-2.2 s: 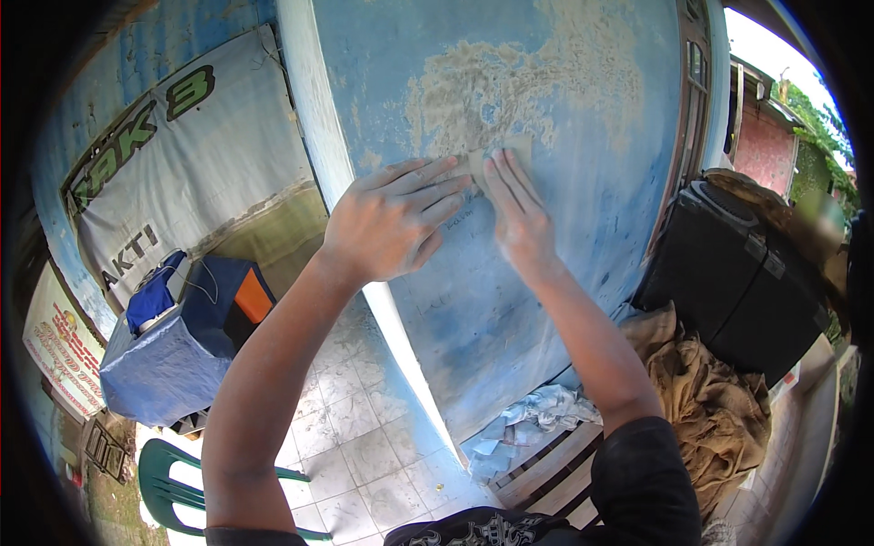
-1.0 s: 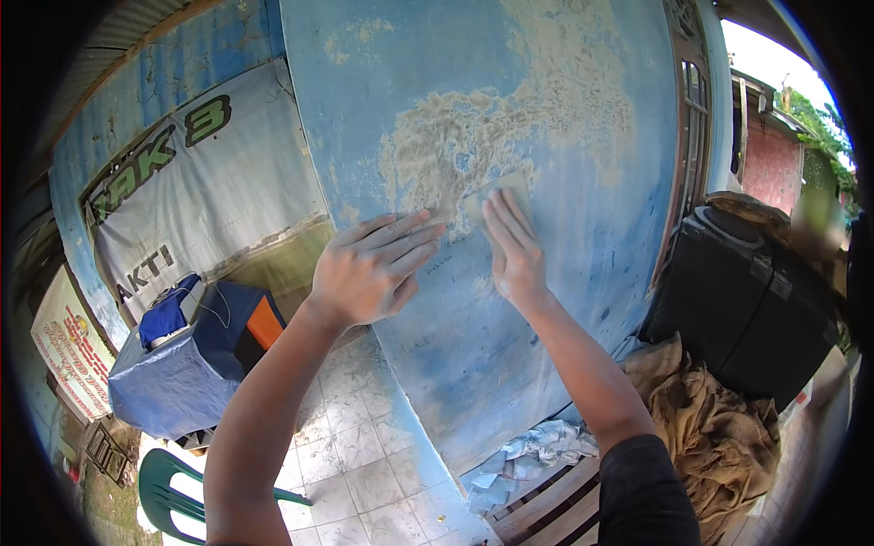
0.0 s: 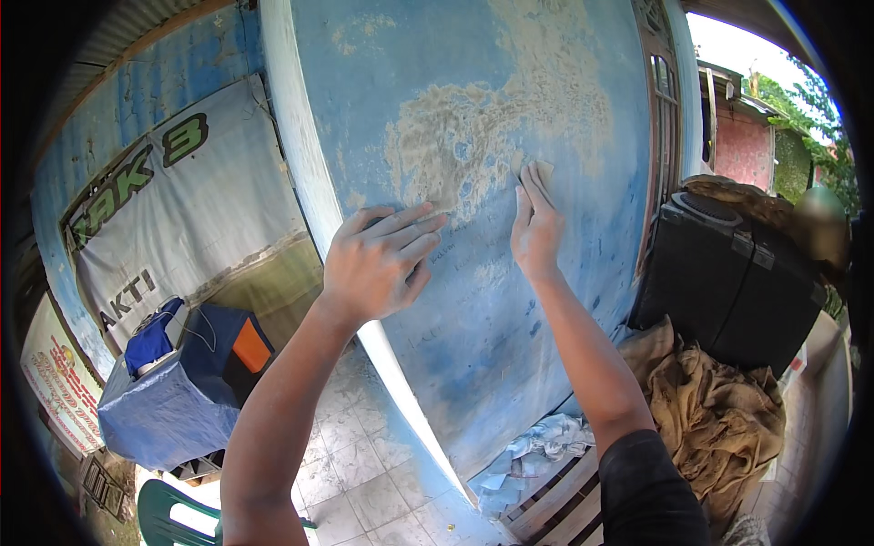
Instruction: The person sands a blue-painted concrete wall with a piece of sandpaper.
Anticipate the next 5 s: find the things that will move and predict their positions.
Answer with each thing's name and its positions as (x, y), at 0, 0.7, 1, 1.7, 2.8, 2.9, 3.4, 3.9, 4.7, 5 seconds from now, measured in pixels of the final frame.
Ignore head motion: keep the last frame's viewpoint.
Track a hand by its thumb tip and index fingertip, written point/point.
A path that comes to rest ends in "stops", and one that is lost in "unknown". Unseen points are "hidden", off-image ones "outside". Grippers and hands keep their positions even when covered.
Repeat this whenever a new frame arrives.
piece of sandpaper: (537, 182) (504, 189) (477, 197) (491, 188) (509, 191) (498, 204) (520, 172) (488, 201) (511, 182) (490, 199)
right hand: (505, 200)/(506, 172) (491, 208)/(493, 182) (477, 223)/(469, 196) (468, 219)/(469, 189) (495, 201)/(501, 175) (485, 212)/(490, 186) (492, 195)/(502, 166) (480, 207)/(486, 181) (491, 194)/(500, 177) (474, 214)/(483, 190)

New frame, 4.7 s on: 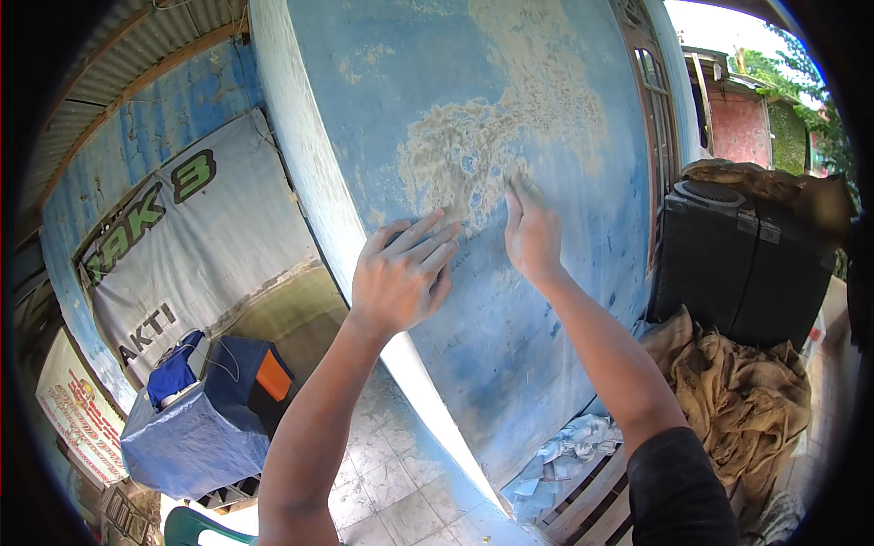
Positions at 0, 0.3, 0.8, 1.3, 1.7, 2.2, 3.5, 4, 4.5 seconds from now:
piece of sandpaper: (524, 188) (506, 206) (532, 187) (509, 206) (513, 211) (529, 184) (530, 194) (537, 180) (512, 294)
right hand: (507, 201)/(514, 185) (492, 222)/(498, 198) (508, 196)/(516, 173) (504, 205)/(506, 184) (504, 212)/(506, 194) (510, 199)/(516, 177) (509, 208)/(511, 181) (512, 189)/(514, 163) (531, 271)/(515, 260)

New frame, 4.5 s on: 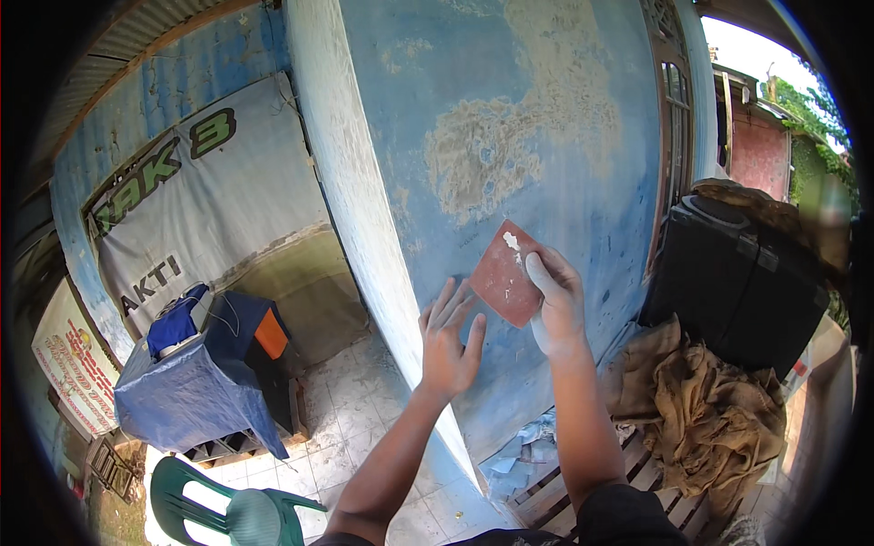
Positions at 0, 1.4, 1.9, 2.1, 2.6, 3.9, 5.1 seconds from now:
piece of sandpaper: (509, 273) (467, 217) (443, 198) (456, 209) (454, 211) (499, 199) (471, 208)
left hand: (486, 320)/(480, 296) (452, 228)/(475, 207) (433, 228)/(462, 203) (444, 230)/(469, 205) (450, 230)/(468, 199) (430, 208)/(448, 172) (429, 208)/(452, 178)
right hand: (528, 255)/(516, 244) (457, 322)/(503, 263) (479, 275)/(519, 196) (493, 276)/(520, 192) (499, 280)/(522, 199) (488, 219)/(493, 187) (467, 228)/(469, 193)

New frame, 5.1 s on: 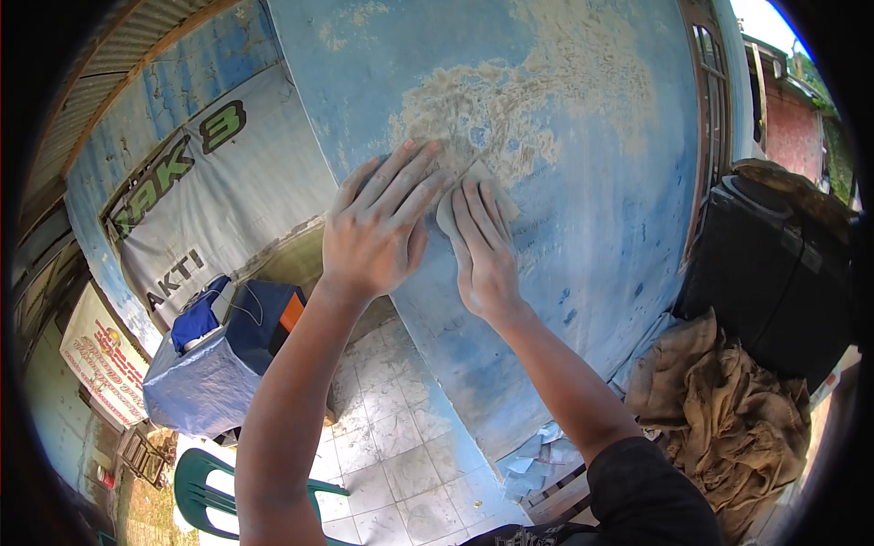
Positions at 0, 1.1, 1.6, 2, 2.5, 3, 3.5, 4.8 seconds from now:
piece of sandpaper: (474, 201) (506, 178) (508, 205) (502, 203) (478, 232) (507, 210) (559, 201) (502, 248)
left hand: (415, 208)/(441, 169) (423, 205)/(444, 172) (432, 248)/(443, 197) (430, 254)/(439, 202) (426, 259)/(436, 206) (430, 259)/(441, 206) (433, 279)/(447, 228) (447, 295)/(453, 249)
right hand: (470, 225)/(470, 183) (476, 207)/(486, 162) (493, 226)/(495, 191) (490, 232)/(482, 194) (485, 253)/(469, 219) (493, 233)/(484, 200) (545, 217)/(546, 188) (496, 266)/(496, 235)

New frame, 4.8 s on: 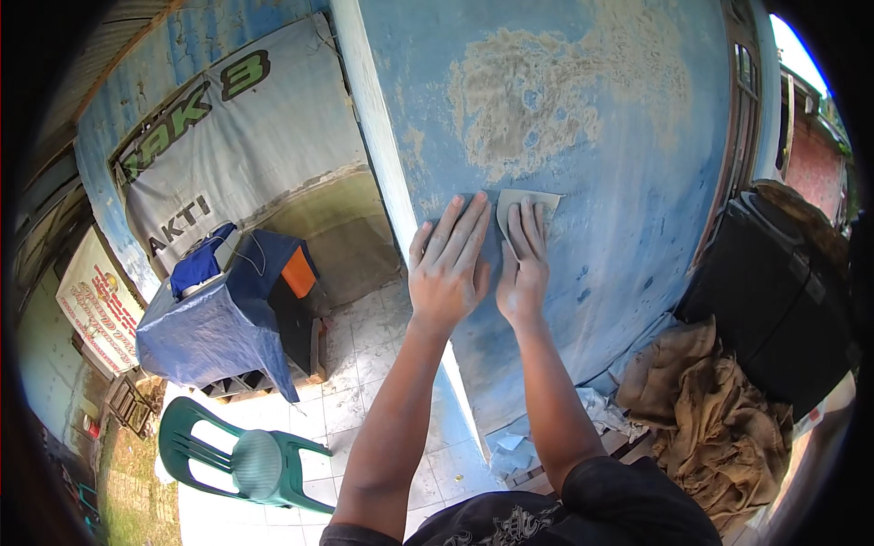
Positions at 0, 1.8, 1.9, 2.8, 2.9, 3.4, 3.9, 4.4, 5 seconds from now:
piece of sandpaper: (527, 216) (542, 289) (546, 293) (541, 296) (553, 309) (563, 300) (571, 305) (598, 285) (563, 278)
left hand: (470, 254)/(483, 208) (474, 286)/(487, 253) (478, 291)/(493, 259) (490, 311)/(503, 297) (492, 312)/(504, 301) (479, 312)/(499, 289) (476, 319)/(502, 288) (482, 315)/(509, 285) (494, 306)/(525, 280)
right hand: (520, 233)/(523, 203) (531, 308)/(536, 283) (544, 308)/(548, 284) (535, 306)/(551, 286) (539, 319)/(554, 299) (552, 309)/(564, 289) (556, 311)/(568, 296) (574, 295)/(586, 279) (554, 293)/(569, 275)

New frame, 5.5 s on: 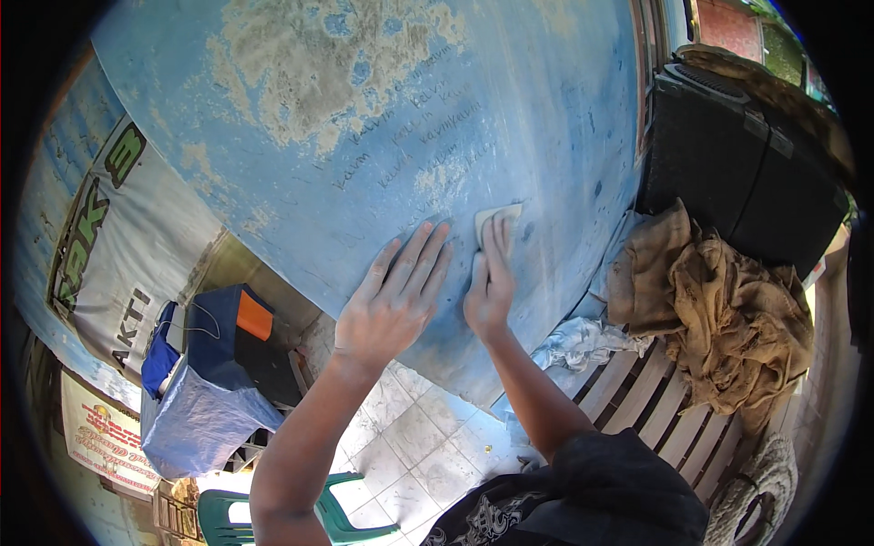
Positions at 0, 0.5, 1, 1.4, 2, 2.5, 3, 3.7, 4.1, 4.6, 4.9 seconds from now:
piece of sandpaper: (497, 227) (481, 248) (494, 249) (475, 273) (531, 269) (473, 285) (482, 280) (501, 285) (531, 249) (495, 276) (532, 266)
left hand: (425, 287)/(445, 246) (426, 284)/(437, 250) (420, 286)/(430, 256) (414, 285)/(424, 262) (421, 290)/(433, 269) (420, 294)/(429, 275) (424, 302)/(435, 284) (437, 311)/(447, 274) (434, 312)/(445, 279) (440, 310)/(449, 286) (452, 318)/(457, 310)
right hand: (494, 247)/(500, 218) (481, 268)/(482, 236) (488, 269)/(491, 240) (480, 293)/(483, 264) (512, 289)/(520, 271) (447, 303)/(481, 269) (467, 297)/(493, 265) (481, 296)/(500, 267) (510, 267)/(525, 244) (485, 293)/(495, 262) (521, 273)/(536, 253)

